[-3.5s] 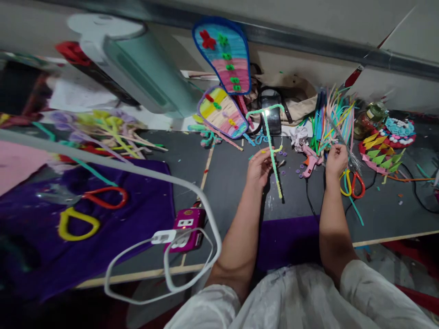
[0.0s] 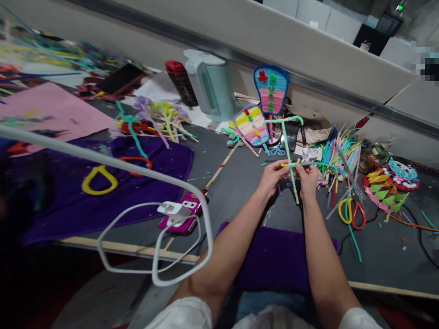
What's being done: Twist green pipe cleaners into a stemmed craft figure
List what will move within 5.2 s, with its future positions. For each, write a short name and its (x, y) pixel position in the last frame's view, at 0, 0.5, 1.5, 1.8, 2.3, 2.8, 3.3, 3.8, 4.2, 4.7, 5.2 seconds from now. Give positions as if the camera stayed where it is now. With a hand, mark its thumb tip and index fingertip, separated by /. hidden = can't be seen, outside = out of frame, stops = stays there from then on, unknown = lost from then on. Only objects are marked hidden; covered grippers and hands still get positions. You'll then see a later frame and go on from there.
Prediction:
light green and yellow pipe cleaner frame: (289, 159) (290, 159) (289, 155) (285, 146) (289, 163) (283, 134) (292, 139) (301, 142) (287, 149) (287, 149) (283, 141)
teal green pipe cleaner: (309, 164) (310, 163) (313, 161) (327, 154) (314, 130) (336, 123) (307, 141) (313, 131) (278, 158) (281, 166) (284, 163)
left hand: (292, 167)/(290, 162) (293, 168)/(292, 162) (294, 171)/(292, 166) (294, 171)/(293, 163) (275, 160)/(275, 157) (264, 154)/(257, 157) (279, 163)/(273, 165) (286, 168)/(285, 164) (283, 167)/(281, 164) (282, 163)/(282, 167) (281, 163)/(279, 162)
right hand: (297, 164)/(301, 165) (299, 164)/(302, 165) (299, 164)/(301, 166) (304, 162)/(307, 164) (316, 165)/(313, 160) (317, 162)/(317, 161) (297, 166)/(298, 167) (307, 166)/(307, 166) (304, 167)/(301, 165) (306, 172)/(299, 169) (309, 163)/(306, 171)

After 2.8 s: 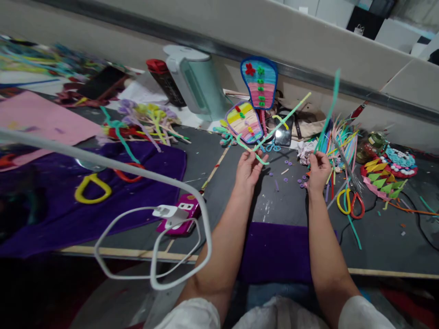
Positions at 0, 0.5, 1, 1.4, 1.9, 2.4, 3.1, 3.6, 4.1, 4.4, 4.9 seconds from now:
light green and yellow pipe cleaner frame: (276, 129) (285, 133) (295, 135) (282, 144) (282, 143) (276, 136) (283, 128) (283, 115) (282, 119) (281, 123) (283, 120)
teal green pipe cleaner: (329, 113) (301, 135) (306, 123) (273, 153) (277, 161) (279, 159) (285, 162) stops
left hand: (258, 150)/(251, 154) (274, 159)/(268, 161) (281, 163)/(280, 160) (279, 162)/(276, 159) (277, 159)/(277, 162) (276, 159)/(275, 157) (279, 159)/(279, 159) (281, 160)/(280, 158) (278, 159)/(280, 158) (278, 163)/(280, 159) (279, 163)/(282, 159)
right hand: (312, 155)/(312, 154) (292, 160)/(294, 162) (302, 159)/(303, 160) (300, 161)/(297, 159) (303, 166)/(296, 163) (305, 157)/(302, 165) (297, 159)/(296, 160) (301, 158)/(300, 156) (301, 158)/(302, 161) stops

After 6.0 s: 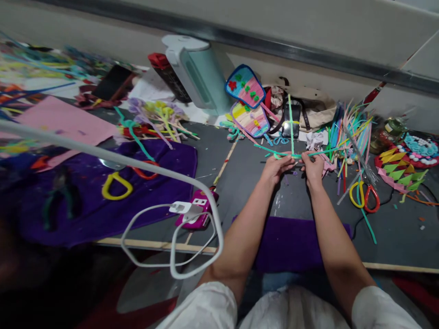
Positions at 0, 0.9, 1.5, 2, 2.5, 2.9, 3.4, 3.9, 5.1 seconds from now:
light green and yellow pipe cleaner frame: (292, 130) (288, 121) (294, 135) (295, 136) (298, 139) (296, 142) (298, 143) (296, 137) (298, 141)
teal green pipe cleaner: (296, 156) (318, 151) (310, 155) (309, 156) (308, 155) (307, 157) (304, 158) (294, 154) (298, 156)
left hand: (292, 156)/(291, 154) (288, 154)/(284, 148) (289, 154)/(285, 152) (280, 153)/(274, 149) (284, 152)/(283, 150) (287, 153)/(289, 153) (286, 152)/(288, 153) (295, 153)/(296, 154) (300, 158)/(300, 157)
right hand: (302, 151)/(305, 154) (323, 145)/(325, 150) (304, 149)/(307, 153) (307, 149)/(309, 153) (302, 153)/(304, 154) (297, 154)/(300, 157) (316, 148)/(311, 147) (297, 156)/(292, 154) (298, 154)/(297, 155)

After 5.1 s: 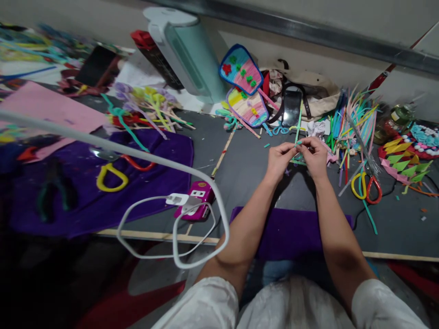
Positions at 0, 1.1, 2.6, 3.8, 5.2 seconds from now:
teal green pipe cleaner: (298, 146) (304, 144) (310, 146) (301, 149) (299, 147)
left hand: (301, 148)/(301, 147) (306, 160)/(303, 154) (305, 158)/(306, 156) (301, 152)/(300, 155) (295, 148)/(292, 153)
right hand: (298, 144)/(298, 145) (313, 137)/(313, 141) (318, 142)/(318, 142) (305, 145)/(302, 147) (301, 144)/(301, 147)

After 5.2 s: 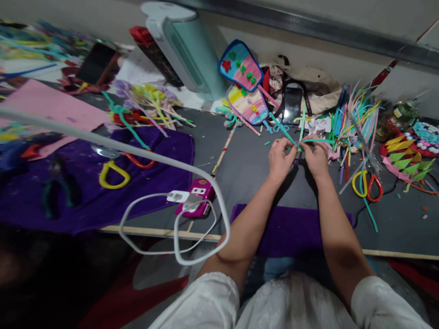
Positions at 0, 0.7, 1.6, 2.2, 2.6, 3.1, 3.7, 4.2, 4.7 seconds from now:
light green and yellow pipe cleaner frame: (303, 126) (299, 126) (293, 91) (291, 107) (287, 105) (286, 109) (272, 98) (280, 105) (274, 93)
teal green pipe cleaner: (299, 144) (297, 146) (293, 141) (294, 144) (293, 143) stops
left hand: (295, 146)/(292, 151) (287, 144)/(284, 144) (291, 140)/(287, 140) (294, 144)/(288, 146) (291, 144)/(287, 145) stops

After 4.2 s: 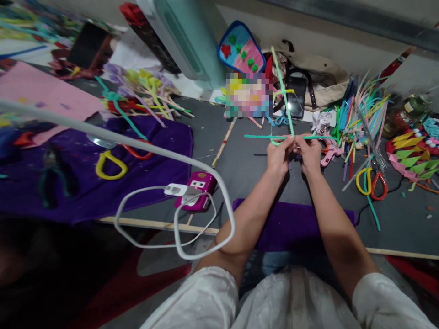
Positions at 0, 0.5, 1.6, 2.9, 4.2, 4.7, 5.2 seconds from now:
light green and yellow pipe cleaner frame: (284, 95) (277, 81) (303, 90) (300, 105) (315, 90) (301, 89) (306, 101)
teal green pipe cleaner: (292, 137) (294, 138) (300, 137) (305, 133) (282, 140) (290, 133) (300, 130)
left hand: (296, 135)/(289, 137) (293, 137)/(287, 137) (302, 140)/(297, 137) (299, 134)/(297, 135) (281, 124)/(281, 125) (281, 123)/(280, 126) (290, 128)/(286, 133)
right hand: (296, 135)/(299, 138) (296, 136)/(297, 137) (308, 133)/(309, 135) (311, 132)/(309, 135) (309, 129)/(306, 124) (304, 139)/(299, 131) (302, 137)/(300, 135)

